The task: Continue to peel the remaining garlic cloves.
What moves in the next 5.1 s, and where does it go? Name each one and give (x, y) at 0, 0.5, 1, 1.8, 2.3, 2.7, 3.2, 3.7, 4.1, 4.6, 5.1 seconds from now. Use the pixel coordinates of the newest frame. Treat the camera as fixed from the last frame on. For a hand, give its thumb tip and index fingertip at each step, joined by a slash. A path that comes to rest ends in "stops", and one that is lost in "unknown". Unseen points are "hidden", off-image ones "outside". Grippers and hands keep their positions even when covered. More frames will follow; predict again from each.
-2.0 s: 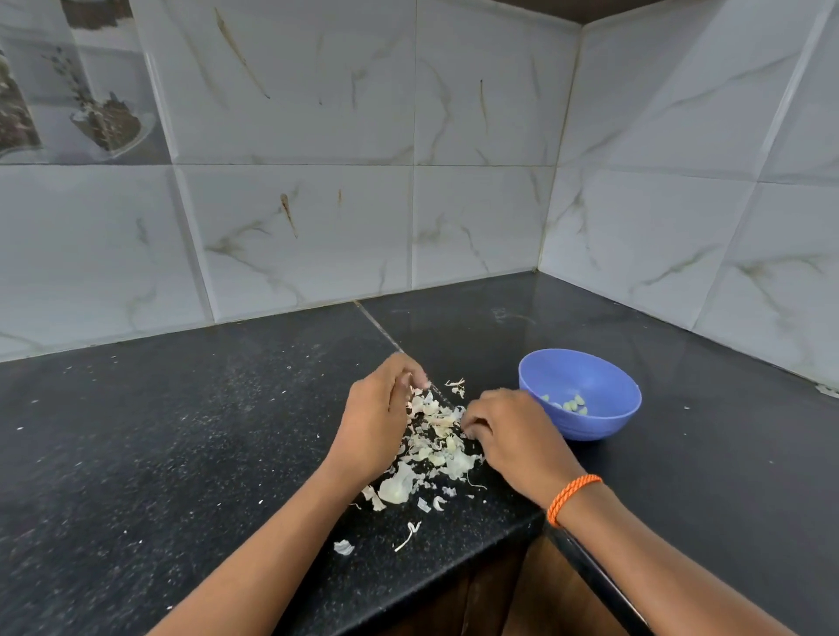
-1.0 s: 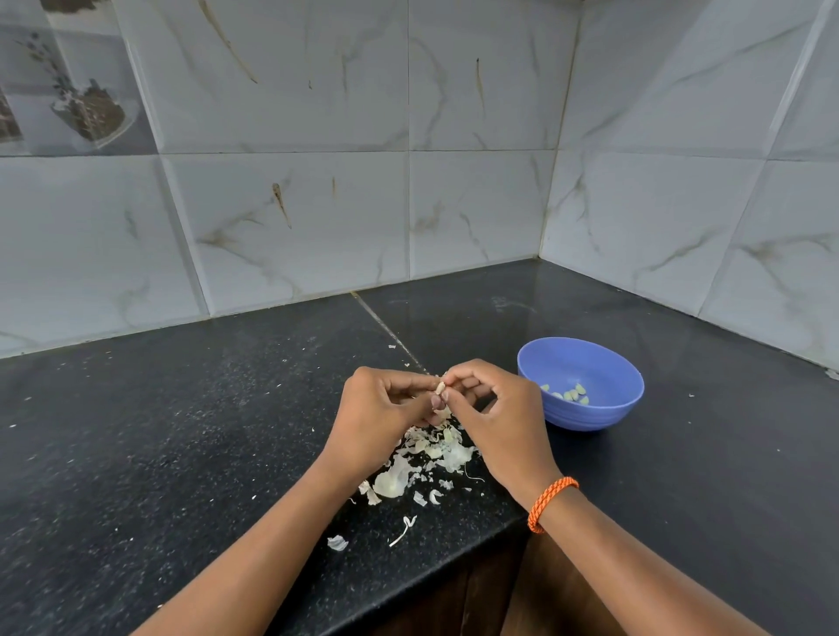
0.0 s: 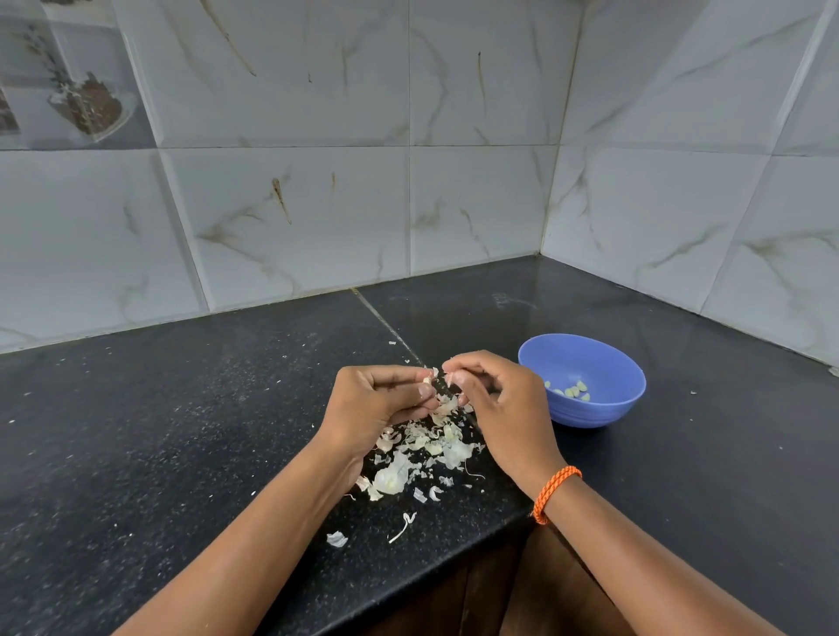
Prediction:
left hand: (427, 393)/(428, 380) (427, 389)/(428, 376) (424, 390)/(423, 375) (435, 388)/(422, 367) (434, 388)/(423, 367) (429, 386)/(425, 361) (430, 379)/(426, 358) (435, 387)/(431, 360) (440, 393)/(432, 369) (437, 382)/(428, 360) (430, 382)/(443, 346)
right hand: (463, 374)/(449, 370) (461, 378)/(453, 365) (456, 380)/(448, 371) (440, 385)/(447, 358) (445, 378)/(448, 358) (444, 383)/(455, 342) (440, 385)/(450, 340) (441, 388)/(445, 343) (445, 391)/(439, 344) (446, 377)/(450, 345) (437, 382)/(446, 349)

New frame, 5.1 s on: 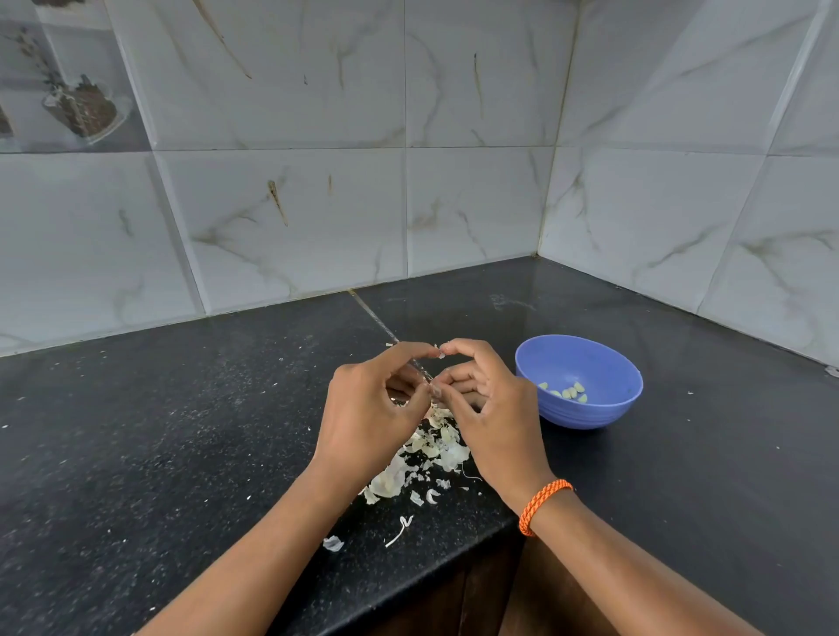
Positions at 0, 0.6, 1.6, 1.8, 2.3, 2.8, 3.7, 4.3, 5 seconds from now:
small garlic clove: (433, 388) (431, 384) (440, 374) (457, 359) (541, 347) hidden hidden hidden hidden
left hand: (427, 385)/(440, 349) (427, 386)/(429, 346) (404, 354)/(410, 342) (417, 381)/(414, 357) (393, 379)/(378, 378) (380, 393)/(380, 392) (393, 387)/(412, 386) (424, 393)/(422, 397) (420, 391)/(413, 400)
right hand: (433, 385)/(442, 351) (433, 386)/(451, 339) (449, 371)/(467, 333) (468, 357)/(457, 346) (552, 344)/(555, 352) (399, 414)/(393, 428) (421, 395)/(414, 390) (433, 400)/(430, 392) (426, 397)/(423, 389)

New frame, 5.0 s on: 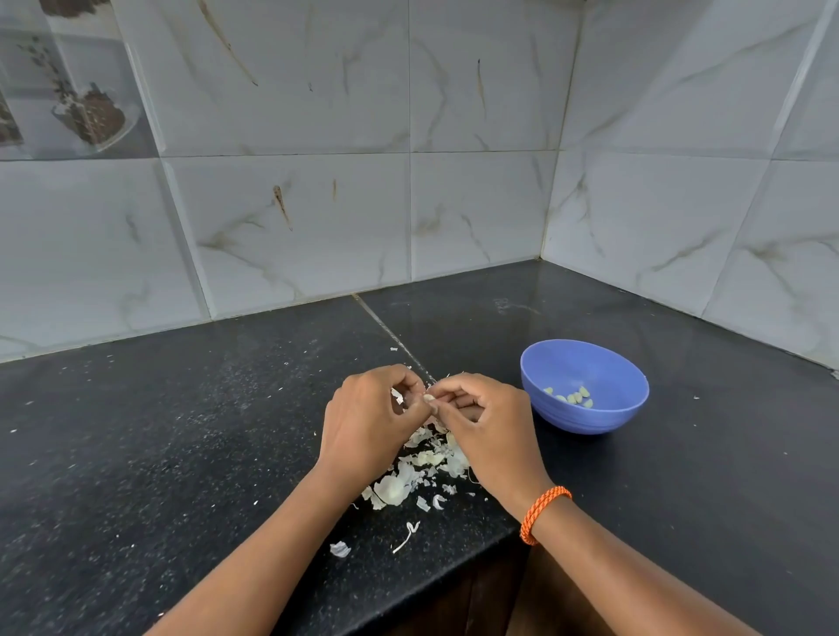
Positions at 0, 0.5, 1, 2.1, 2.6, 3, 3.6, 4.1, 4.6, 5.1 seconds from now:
left hand: (427, 396)/(419, 405) (402, 383)/(402, 405) (403, 392)/(408, 410) (406, 370)/(417, 387) (445, 394)/(441, 405) (444, 398)/(442, 402) (436, 391)/(443, 403) (441, 389)/(443, 392) (447, 399)/(448, 396) (447, 400)/(450, 398)
right hand: (432, 402)/(429, 394) (450, 387)/(436, 379) (455, 393)/(448, 393) (493, 374)/(485, 386) (466, 387)/(453, 387) (454, 395)/(449, 398) (453, 388)/(445, 393) (451, 389)/(445, 380) (452, 397)/(452, 396) (447, 395)/(459, 397)

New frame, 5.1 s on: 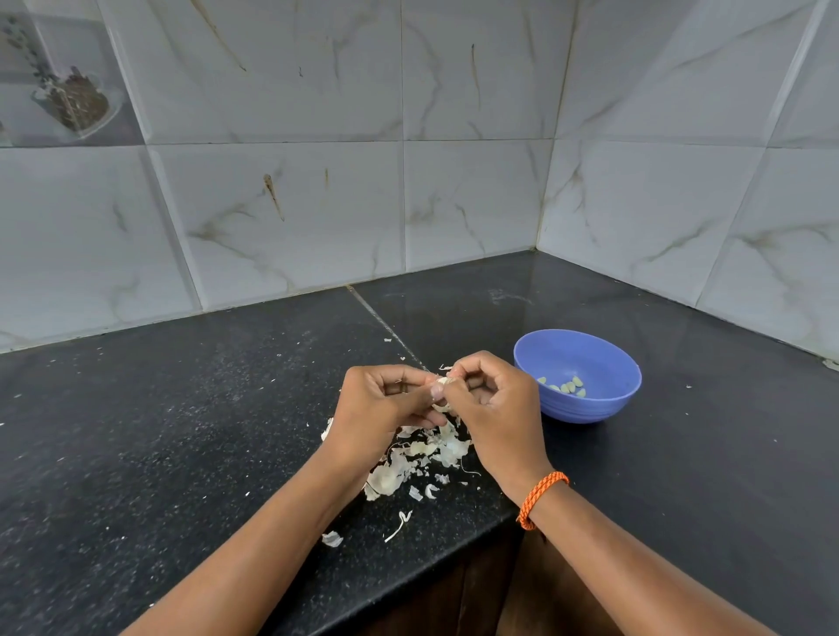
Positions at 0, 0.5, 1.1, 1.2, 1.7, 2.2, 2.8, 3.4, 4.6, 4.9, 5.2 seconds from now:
left hand: (439, 390)/(442, 388) (428, 373)/(433, 381) (425, 376)/(432, 386) (428, 377)/(431, 384) (429, 376)/(436, 371) (430, 377)/(426, 373) (431, 378)/(429, 378) (428, 378)/(428, 383) (432, 374)/(432, 370) (432, 377)/(434, 369) (437, 379)/(441, 375)
right hand: (440, 384)/(451, 387) (463, 355)/(447, 370) (442, 371)/(438, 375) (442, 373)/(438, 375) (447, 380)/(444, 375) (449, 368)/(441, 373) (448, 371)/(437, 372) (442, 379)/(432, 368) (454, 363)/(449, 363) (454, 365)/(447, 365) (457, 373)/(457, 369)

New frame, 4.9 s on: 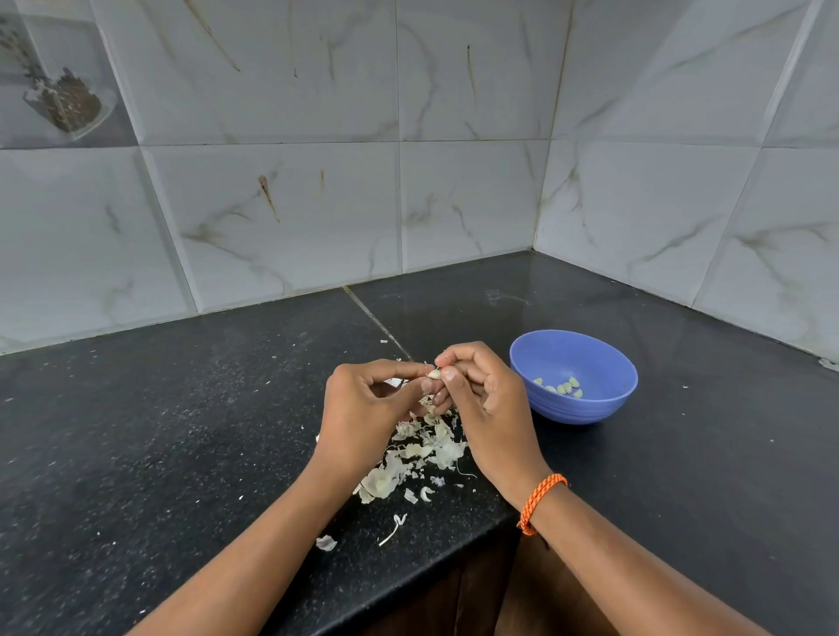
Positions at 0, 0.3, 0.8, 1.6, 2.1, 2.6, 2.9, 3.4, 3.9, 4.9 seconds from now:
left hand: (427, 379)/(429, 370) (432, 381)/(436, 376) (424, 368)/(428, 373) (427, 377)/(425, 377) (420, 378)/(429, 380) (425, 378)/(437, 386) (428, 375)/(438, 385) (426, 374)/(435, 389) (428, 381)/(438, 384) (416, 378)/(430, 382)
right hand: (450, 367)/(442, 366) (452, 375)/(451, 371) (453, 369)/(435, 365) (438, 376)/(434, 378) (441, 377)/(437, 379) (434, 383)/(428, 377) (438, 381)/(430, 376) (445, 372)/(437, 370) (442, 377)/(438, 376) (437, 393)/(423, 372)

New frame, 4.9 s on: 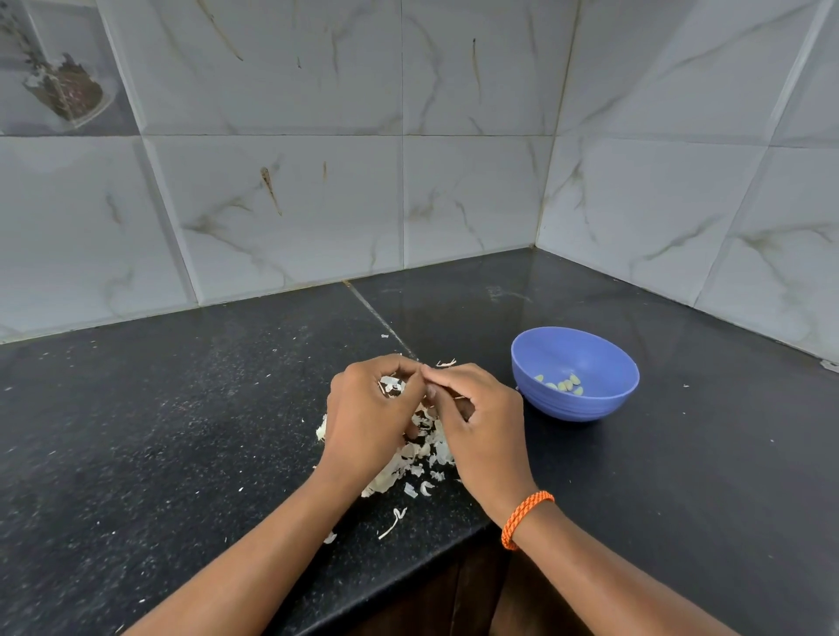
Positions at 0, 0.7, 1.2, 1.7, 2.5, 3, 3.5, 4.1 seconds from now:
small garlic clove: hidden hidden (443, 391) (440, 398) (438, 388) (437, 387) (438, 389) (432, 377)
left hand: (417, 373)/(432, 377) (396, 371)/(395, 364) (429, 386)/(436, 389) (440, 397)/(438, 401) (434, 389)/(434, 389) (432, 388)/(432, 390) (433, 394)/(426, 395) (430, 379)/(430, 380)
right hand: (438, 389)/(425, 367) (414, 444)/(415, 441) (442, 404)/(447, 380) (431, 406)/(445, 405) (439, 388)/(429, 363) (442, 387)/(422, 374) (434, 394)/(422, 384) (441, 377)/(438, 370)

